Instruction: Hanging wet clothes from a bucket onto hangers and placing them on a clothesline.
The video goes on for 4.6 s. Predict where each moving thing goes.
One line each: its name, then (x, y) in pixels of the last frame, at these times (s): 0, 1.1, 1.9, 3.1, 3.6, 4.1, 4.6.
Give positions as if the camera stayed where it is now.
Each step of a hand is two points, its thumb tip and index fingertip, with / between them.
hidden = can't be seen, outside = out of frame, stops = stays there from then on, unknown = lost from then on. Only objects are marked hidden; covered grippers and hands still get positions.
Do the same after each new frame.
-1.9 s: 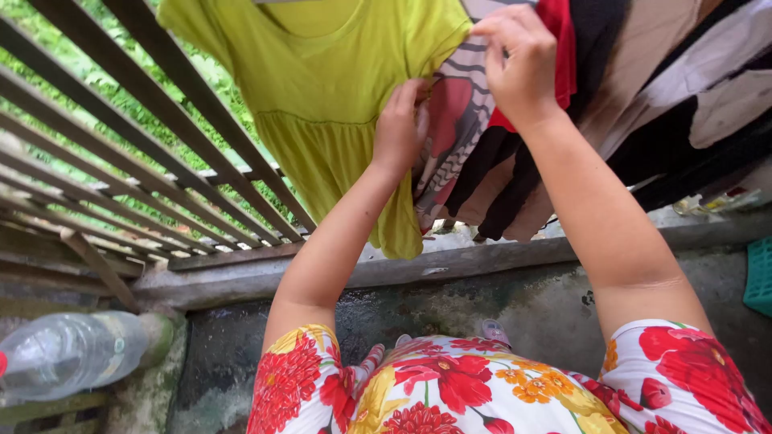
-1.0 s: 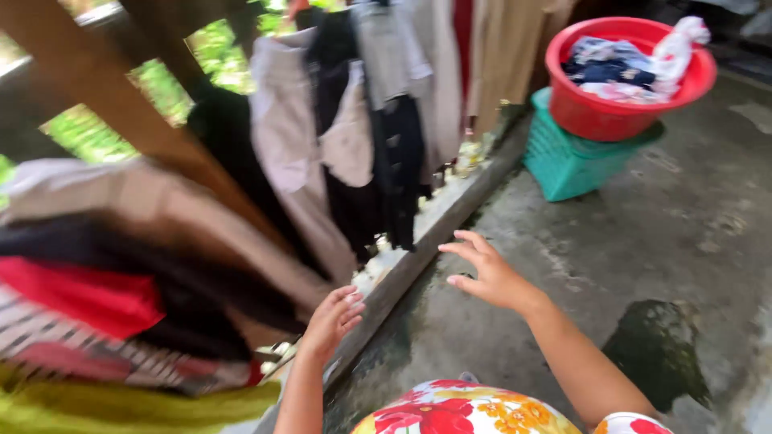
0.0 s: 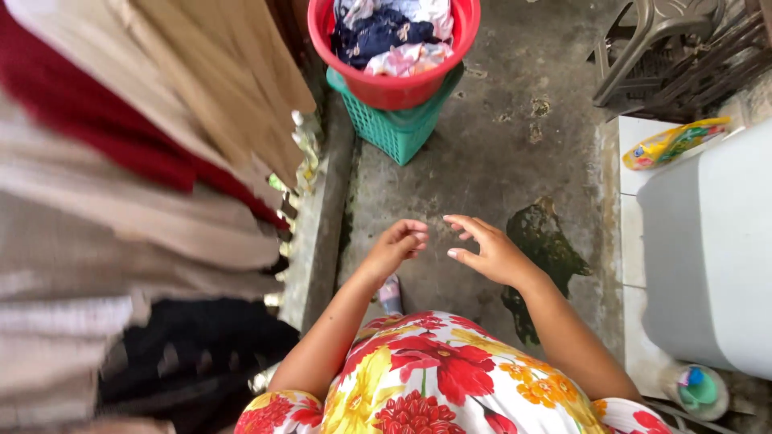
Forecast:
black shirt with white lettering: hidden hidden hidden (511, 71) (489, 88) (521, 75) outside
white and pink floral garment: (408, 60) (408, 60) (512, 31) outside outside outside (530, 3)
left hand: (421, 237)/(423, 227) (520, 79)/(512, 79) (497, 80)/(492, 79) (474, 60)/(476, 61) (476, 101)/(460, 87) (511, 79)/(503, 72) outside
right hand: (451, 256)/(446, 219) (546, 83)/(537, 66) (523, 71)/(523, 41) outside outside (540, 17)/outside (569, 36)/(559, 12)

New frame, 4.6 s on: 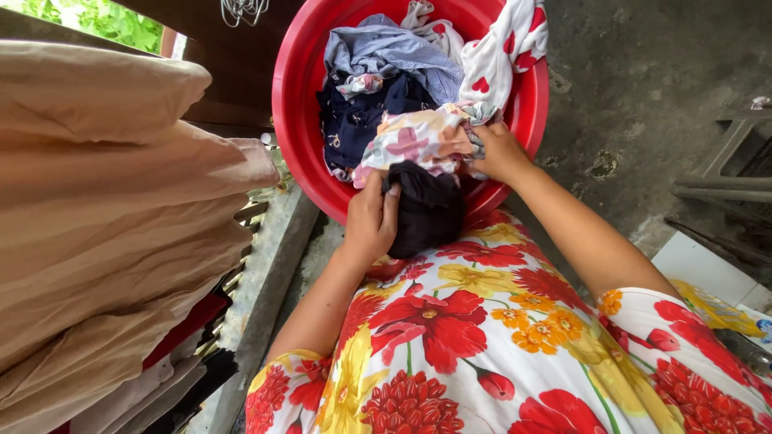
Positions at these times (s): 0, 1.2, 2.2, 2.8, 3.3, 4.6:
black shirt with white lettering: (425, 207) (446, 101) (554, 75) (502, 59) (400, 86) (403, 113)
white and pink floral garment: (420, 140) (429, 196) stops
left hand: (396, 188)/(396, 186) (362, 113)/(361, 98) (414, 156)/(410, 152) (364, 56)/(372, 54) (410, 134)/(415, 134) (396, 160)/(406, 151)
right hand: (471, 166)/(473, 134) (542, 91)/(540, 87) outside outside (441, 174)/(417, 155) (435, 161)/(453, 179)

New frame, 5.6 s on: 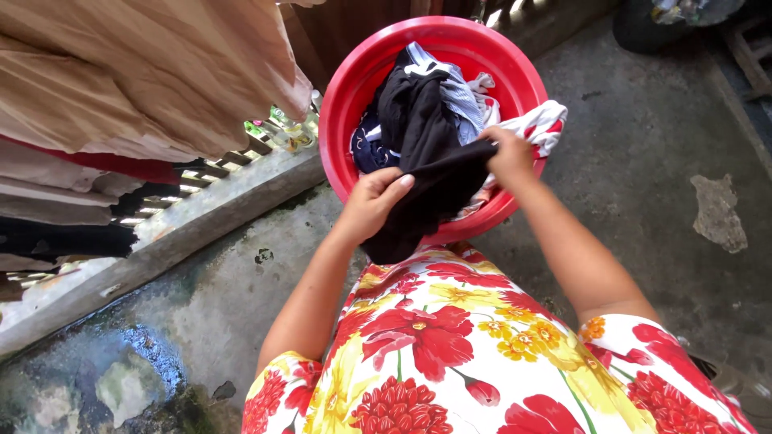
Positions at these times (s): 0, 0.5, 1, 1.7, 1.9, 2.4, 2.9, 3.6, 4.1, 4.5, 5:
black shirt with white lettering: (425, 163) (448, 172) (466, 166) (419, 174) (425, 167) (449, 158) (440, 174) (429, 182) (413, 183) (425, 185) (441, 171)
left hand: (408, 185)/(408, 196) (417, 208)/(399, 144) (389, 159)/(401, 148) (393, 193)/(390, 187) (415, 193)/(414, 181) (415, 182)/(417, 166) (405, 173)/(408, 177) (405, 160)/(402, 170) (369, 155)/(365, 158) (382, 170)/(367, 141) (434, 190)/(427, 173)
right hand: (500, 160)/(478, 138) (524, 117)/(516, 107) (539, 122)/(540, 92) (430, 188)/(437, 163) (438, 202)/(433, 172) (481, 121)/(487, 115) (480, 96)/(492, 81) (425, 185)/(430, 183) (444, 190)/(437, 179) (465, 179)/(461, 165) (486, 160)/(485, 143)

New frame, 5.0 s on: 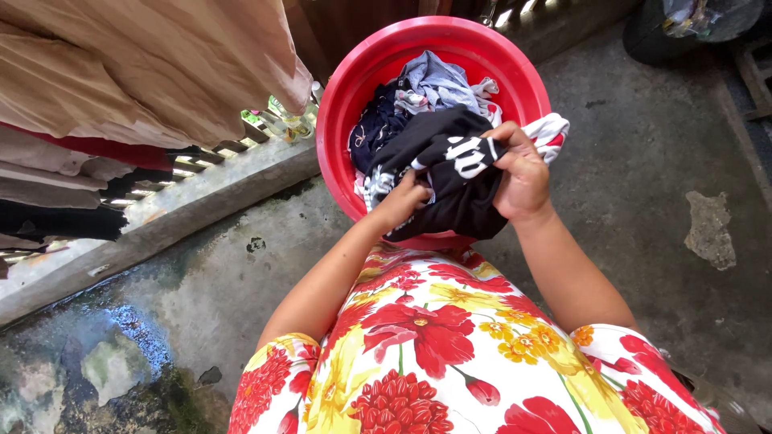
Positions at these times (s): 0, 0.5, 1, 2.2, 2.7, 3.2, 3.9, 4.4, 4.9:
black shirt with white lettering: (444, 171) (450, 176) (435, 177) (431, 155) (429, 146) (430, 148) (426, 146) (427, 148) (437, 142)
left hand: (435, 189)/(429, 172) (421, 172)/(425, 160) (417, 125)/(419, 119) (371, 155)/(362, 157) (411, 213)/(419, 190) (411, 199)/(415, 189) (420, 187)/(419, 179) (408, 179)/(413, 168) (418, 178)/(422, 173)
right hand: (491, 162)/(490, 145) (510, 149)/(510, 137) (489, 158)/(485, 150) (472, 203)/(461, 189) (431, 192)/(426, 176) (431, 183)/(431, 177) (430, 190)/(438, 162) (459, 169)/(452, 143) (435, 179)/(425, 176)

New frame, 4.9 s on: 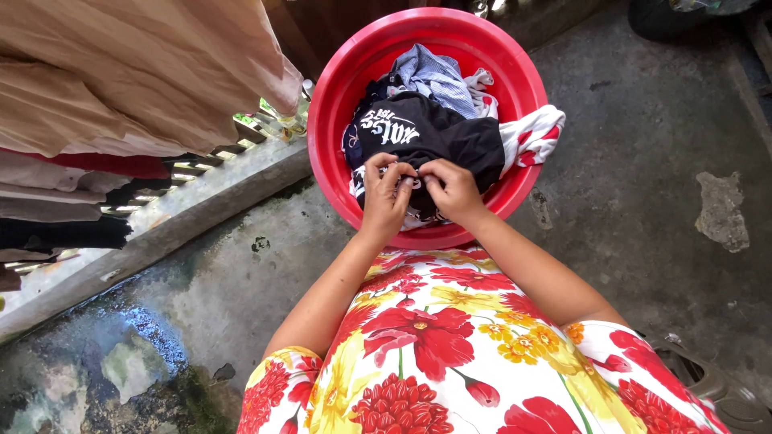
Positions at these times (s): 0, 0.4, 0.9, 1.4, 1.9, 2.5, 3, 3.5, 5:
black shirt with white lettering: (428, 142) (423, 142) (423, 144) (422, 147) (421, 145) (420, 144) (415, 140) (414, 148) (411, 146)
left hand: (411, 180)/(414, 175) (434, 207)/(435, 204) (428, 196)/(424, 188) (398, 166)/(398, 165) (446, 184)/(440, 176) (432, 186)/(426, 180) (420, 171)/(425, 168) (433, 185)/(439, 187) (432, 157)/(433, 171)
right hand: (428, 179)/(418, 177) (433, 179)/(435, 174) (449, 176)/(447, 174) (474, 167)/(475, 155) (462, 157)/(463, 149) (450, 161)/(453, 151) (436, 181)/(443, 179) (433, 184)/(438, 175) (436, 189)/(434, 187)

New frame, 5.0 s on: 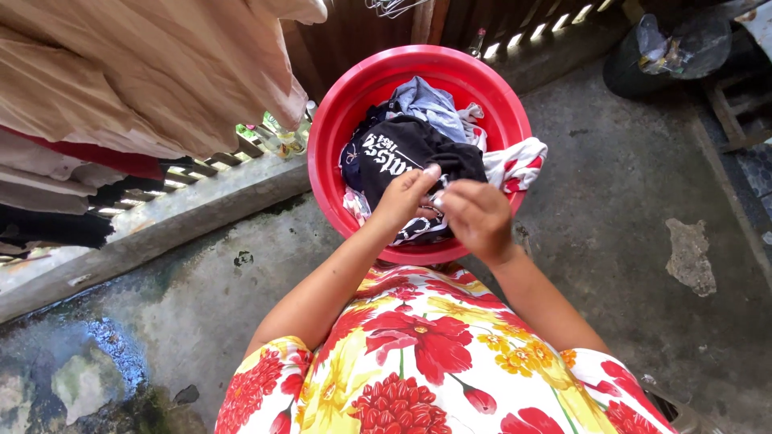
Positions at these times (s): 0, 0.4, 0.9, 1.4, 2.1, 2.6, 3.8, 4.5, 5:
black shirt with white lettering: (416, 163) (418, 165) (422, 166) (421, 166) (423, 163) (415, 165) (430, 173) (413, 165) (415, 166)
left hand: (435, 173)/(435, 187) (426, 182)/(427, 184) (414, 185)/(417, 182) (419, 203)/(417, 191) (417, 194)/(420, 190) (420, 193)/(421, 181) (363, 197)/(364, 189) (427, 180)/(433, 179) (418, 179)/(427, 180)
right hand: (441, 202)/(438, 200) (445, 188)/(444, 182) (440, 198)/(444, 189) (466, 180)/(464, 174) (453, 183)/(452, 179) (443, 210)/(442, 201) (554, 145)/(556, 144) (444, 193)/(451, 175) (461, 183)/(463, 176)

